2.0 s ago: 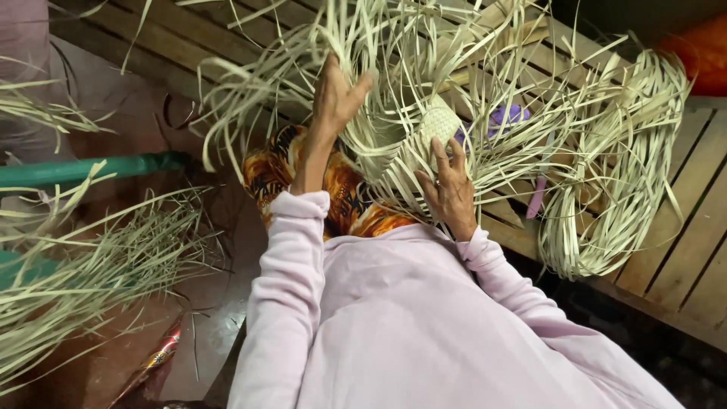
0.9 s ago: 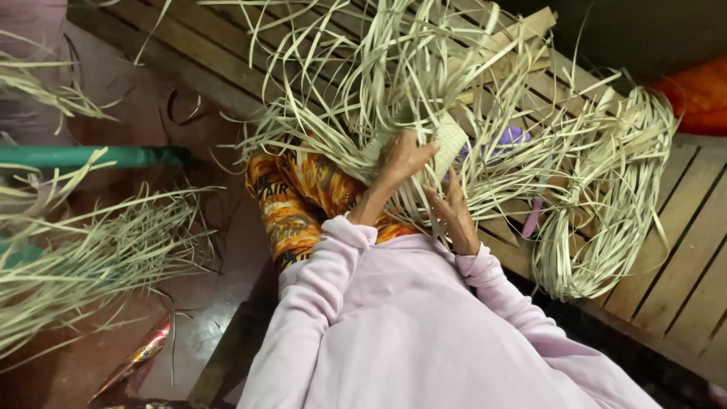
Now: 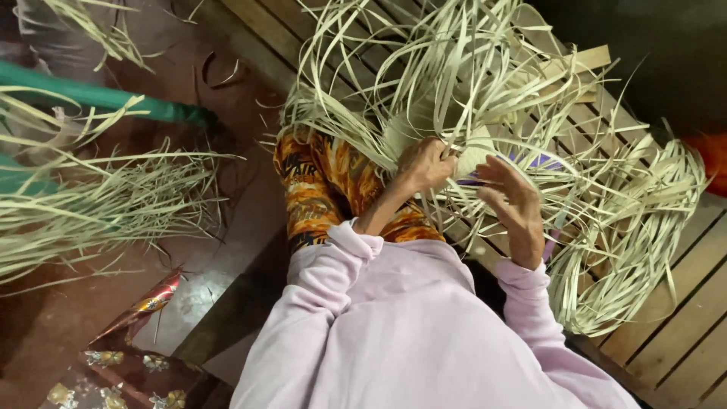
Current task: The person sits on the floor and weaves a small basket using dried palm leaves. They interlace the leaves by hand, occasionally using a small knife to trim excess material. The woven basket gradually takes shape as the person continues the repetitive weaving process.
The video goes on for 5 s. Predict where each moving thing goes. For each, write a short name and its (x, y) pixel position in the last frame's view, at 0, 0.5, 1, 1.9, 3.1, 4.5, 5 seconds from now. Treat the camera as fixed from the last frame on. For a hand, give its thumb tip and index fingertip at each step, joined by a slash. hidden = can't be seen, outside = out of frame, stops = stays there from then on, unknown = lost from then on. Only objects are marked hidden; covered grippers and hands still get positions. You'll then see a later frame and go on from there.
single palm-leaf strip: hidden hidden hidden (498, 158) (585, 176) hidden hidden
left hand: (453, 163)/(445, 174) (454, 153)/(445, 159) (451, 155)/(451, 141) (471, 156)/(452, 166) (478, 188)/(468, 195) (454, 167)/(447, 169) (438, 167)/(431, 171)
right hand: (474, 189)/(483, 155) (461, 148)/(455, 140) (458, 152)/(454, 142) (468, 170)/(477, 172) (667, 191)/(678, 197) outside (475, 151)/(472, 149)

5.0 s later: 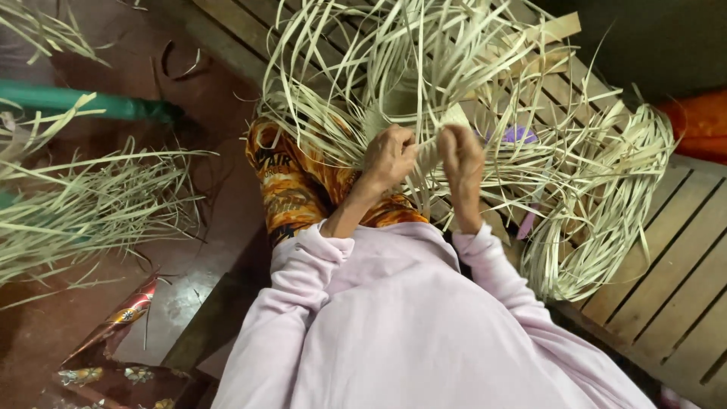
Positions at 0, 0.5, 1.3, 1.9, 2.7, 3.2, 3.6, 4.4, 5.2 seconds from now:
left hand: (415, 149)/(408, 154) (413, 149)/(408, 155) (409, 156)/(412, 156) (416, 150)/(415, 152) (421, 156)/(419, 159) (419, 151)/(419, 152) (423, 147)/(419, 151) (426, 155)/(419, 155) (429, 150)/(428, 154)
right hand: (450, 130)/(447, 128) (428, 171)/(422, 179) (414, 145)/(420, 142) (426, 175)/(427, 172) (435, 144)/(430, 150) (427, 147)/(430, 144) (437, 166)/(437, 172) (450, 136)/(446, 134) (436, 164)/(440, 176)

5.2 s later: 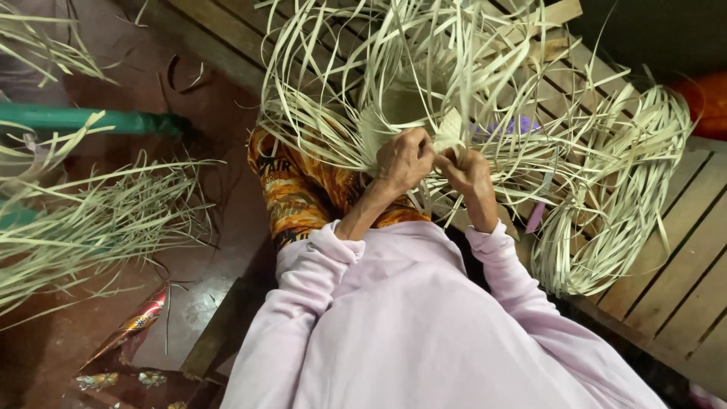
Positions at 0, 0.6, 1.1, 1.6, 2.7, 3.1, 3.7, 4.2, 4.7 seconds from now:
single palm-leaf strip: hidden hidden hidden hidden hidden hidden hidden (551, 194) (532, 134)
left hand: (427, 145)/(427, 149) (429, 148)/(430, 148) (425, 142)/(427, 144) (430, 140)/(430, 144) (432, 141)/(430, 147) (438, 139)/(434, 148) (438, 131)/(430, 149) (437, 126)/(421, 137) (427, 125)/(424, 121)
right hand: (434, 159)/(439, 171) (437, 143)/(437, 152) (428, 140)/(435, 145) (465, 152)/(470, 159) (430, 133)/(435, 128) (436, 141)/(442, 146) (430, 167)/(439, 167) (668, 235)/(665, 237) (479, 159)/(463, 149)

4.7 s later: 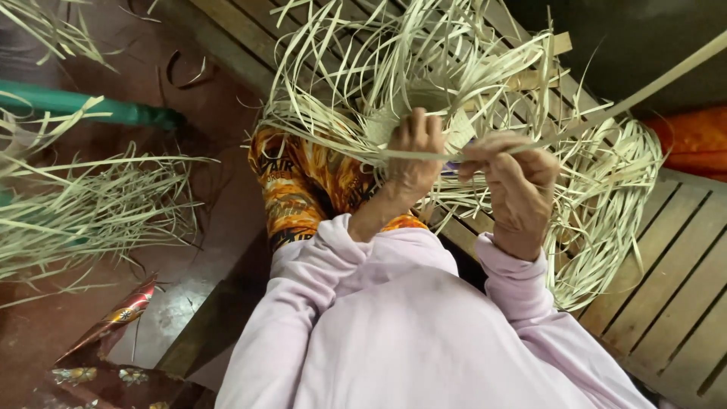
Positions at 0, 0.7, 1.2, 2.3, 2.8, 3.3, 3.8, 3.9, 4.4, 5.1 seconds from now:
single palm-leaf strip: (551, 141) (333, 181) (337, 182) (313, 185) (310, 178) (304, 186) (303, 182) stops
left hand: (438, 134)/(436, 131) (424, 159)/(421, 162) (422, 161)/(423, 159) (430, 159)/(429, 157) (433, 158)/(434, 155) (432, 152)/(428, 156) (439, 158)/(437, 160) (438, 160)/(438, 160) (434, 153)/(434, 154) (442, 155)/(440, 156)
right hand: (499, 163)/(485, 152) (448, 174)/(442, 163) (437, 157)/(436, 147) (439, 160)/(442, 174) (445, 143)/(445, 139) (451, 167)/(451, 173) (453, 154)/(451, 160) (457, 147)/(452, 148) (445, 152)/(447, 152) (449, 160)/(448, 169)

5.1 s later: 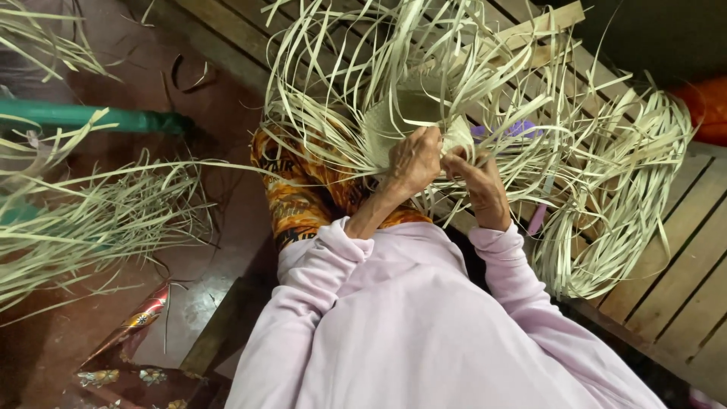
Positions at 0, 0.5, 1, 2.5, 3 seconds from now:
single palm-leaf strip: (301, 181) (308, 177) (319, 175) stops
right hand: (442, 154)/(443, 163) (453, 139)/(452, 134) (444, 142)/(445, 132) (437, 145)/(440, 143) (564, 104)/(582, 105)

